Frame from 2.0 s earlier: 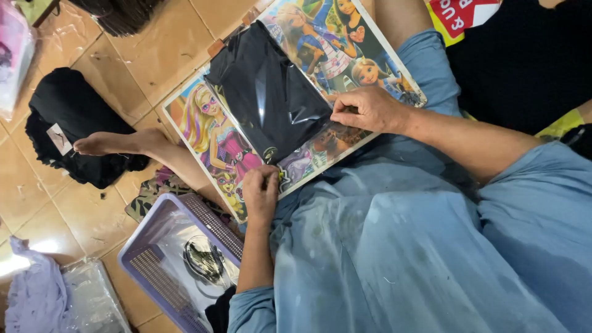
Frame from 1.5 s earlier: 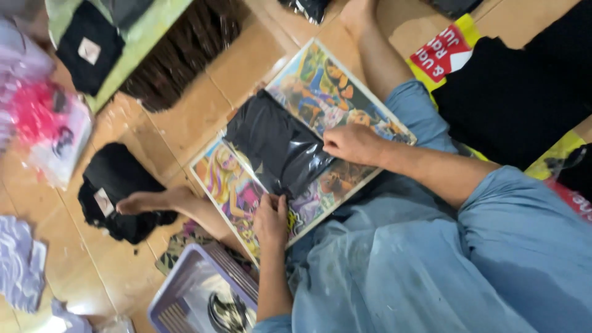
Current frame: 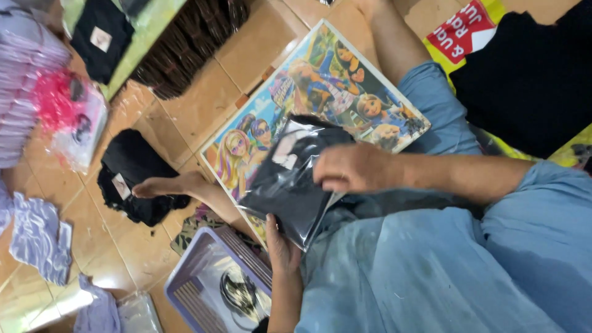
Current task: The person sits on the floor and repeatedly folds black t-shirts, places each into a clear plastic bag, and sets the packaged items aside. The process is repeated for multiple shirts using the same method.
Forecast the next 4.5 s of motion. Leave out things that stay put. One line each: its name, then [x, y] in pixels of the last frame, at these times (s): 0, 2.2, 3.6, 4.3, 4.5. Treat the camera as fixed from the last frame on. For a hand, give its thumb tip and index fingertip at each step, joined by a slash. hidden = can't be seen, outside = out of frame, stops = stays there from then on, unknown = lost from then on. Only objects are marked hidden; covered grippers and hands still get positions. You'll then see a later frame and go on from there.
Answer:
clear plastic bag with black logo: [239, 294] [240, 286] [208, 173] [287, 138] [297, 132]
left hand: [270, 209]/[278, 203] [263, 298]/[261, 308] [227, 220]/[211, 204] [253, 191]/[242, 183] [320, 176]/[322, 161]
right hand: [322, 187]/[312, 179] [351, 91]/[344, 92] [324, 204]/[286, 178] [321, 117]/[311, 98] [319, 113]/[310, 85]

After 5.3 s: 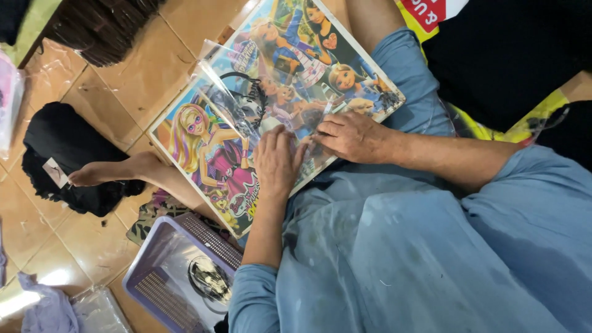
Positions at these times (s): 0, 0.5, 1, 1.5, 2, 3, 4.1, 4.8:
clear plastic bag with black logo: [254, 106] [258, 106] [252, 97] [250, 97] [253, 95] [235, 102] [195, 135] [195, 135]
folded black t-shirt: [500, 65] [500, 65] [501, 51] [502, 51] [492, 43] outside [301, 154] [311, 176]
left hand: [305, 142]/[291, 136] [293, 139]/[286, 138] [297, 144]/[290, 141] [294, 143]/[290, 140] [292, 142]/[289, 139] [294, 141]/[290, 139] [272, 170]/[269, 153] [247, 161]/[267, 150]
right hand: [322, 145]/[318, 138] [326, 146]/[317, 138] [548, 69]/[587, 65] [556, 70]/[574, 76] [515, 21]/[521, 12] outside [317, 98]/[309, 81] [323, 148]/[310, 134]

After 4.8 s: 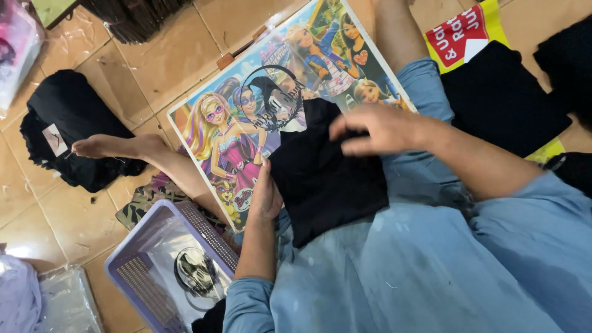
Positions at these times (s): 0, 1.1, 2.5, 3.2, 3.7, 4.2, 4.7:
folded black t-shirt: [328, 176] [331, 183] [318, 135] [296, 156] [325, 131] [304, 146] [293, 162]
left hand: [261, 154]/[280, 147] [282, 172]/[280, 165] [257, 157]/[240, 125] [265, 137]/[260, 134] [300, 160]/[296, 144] [266, 145]/[274, 131] [261, 143]/[264, 138]
right hand: [345, 150]/[333, 135] [330, 149]/[321, 129] [317, 117]/[315, 88] [297, 164]/[291, 133] [327, 110]/[319, 100] [296, 146]/[296, 119] [283, 158]/[281, 134]

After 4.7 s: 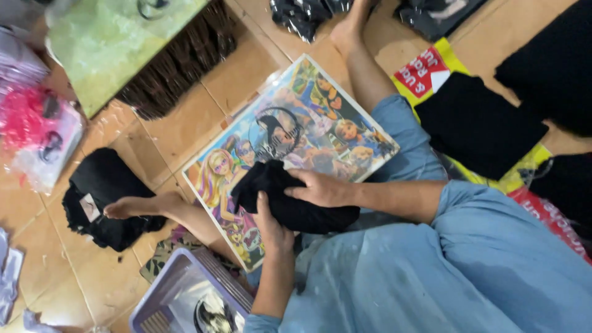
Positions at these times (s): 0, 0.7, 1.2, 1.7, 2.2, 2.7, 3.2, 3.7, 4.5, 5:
clear plastic bag with black logo: [278, 132] [278, 132] [269, 150] [257, 149] [241, 151] [248, 142] [254, 137] [274, 138] [254, 139] [251, 140]
folded black t-shirt: [291, 199] [304, 175] [361, 122] [337, 143] [334, 180] [325, 168] [321, 179] [312, 175] [300, 157] [295, 151]
left hand: [261, 185]/[264, 181] [245, 173]/[252, 164] [316, 179]/[305, 167] [303, 170]/[303, 171] [276, 166]/[276, 166] [277, 169]/[276, 170] [297, 167]/[294, 169] [261, 183]/[258, 187] [291, 192]/[298, 193] [290, 193]/[298, 194]
right hand: [282, 196]/[279, 176] [319, 170]/[321, 152] [382, 122]/[373, 109] [358, 145]/[346, 128] [333, 171]/[325, 164] [329, 158]/[323, 150] [315, 168]/[308, 156] [316, 166]/[310, 156] [295, 165]/[280, 135] [339, 147]/[327, 131]

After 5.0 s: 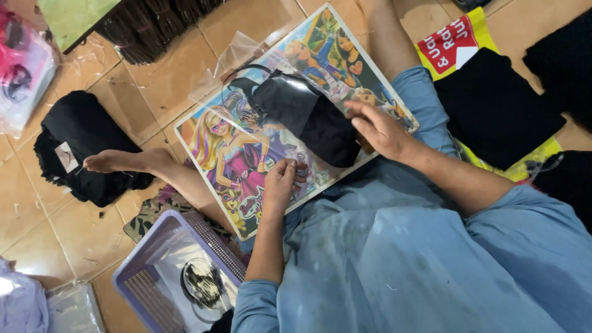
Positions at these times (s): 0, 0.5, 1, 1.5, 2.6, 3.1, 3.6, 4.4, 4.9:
clear plastic bag with black logo: [264, 100] [259, 99] [254, 103] [261, 93] [277, 93] [274, 96] [276, 102] [286, 106] [276, 107]
folded black t-shirt: [305, 118] [296, 120] [292, 118] [300, 126] [310, 128] [311, 127] [303, 119] [320, 133] [307, 128]
left hand: [293, 164]/[301, 166] [292, 163]/[299, 166] [290, 165]/[296, 166] [296, 163]/[297, 164] [296, 157]/[291, 160] [300, 158]/[294, 162] [277, 169]/[291, 173] [314, 179]/[298, 162] [317, 183]/[311, 170]
right hand: [355, 119]/[344, 100] [326, 133]/[319, 119] [296, 123]/[280, 115] [264, 139]/[248, 106] [299, 142]/[283, 114] [299, 137]/[292, 109] [341, 150]/[325, 139] [373, 153]/[349, 148] [330, 153]/[311, 148]

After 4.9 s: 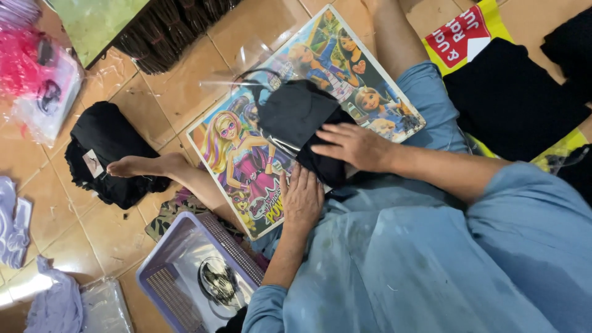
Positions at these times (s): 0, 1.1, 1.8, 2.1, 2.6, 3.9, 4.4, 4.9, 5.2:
clear plastic bag with black logo: [278, 109] [265, 127] [294, 154] [284, 148] [275, 144] [305, 132] [322, 158] [319, 172] [279, 136]
folded black t-shirt: [307, 130] [263, 125] [291, 154] [281, 148] [275, 144] [303, 132] [317, 159] [316, 174] [275, 139]
left hand: [321, 183]/[314, 170] [334, 205]/[338, 194] [294, 144]/[276, 119] [340, 167]/[321, 155] [323, 135]/[314, 141] [258, 151]/[240, 140] [260, 161]/[253, 163] [265, 175]/[260, 169] [235, 182]/[227, 173]
right hand: [332, 153]/[312, 148] [295, 147]/[272, 144] [343, 145]/[340, 132] [335, 138]/[337, 133] [319, 165]/[321, 164] [274, 138]/[256, 117] [338, 151]/[321, 135] [336, 130]/[339, 117] [326, 107]/[331, 109]

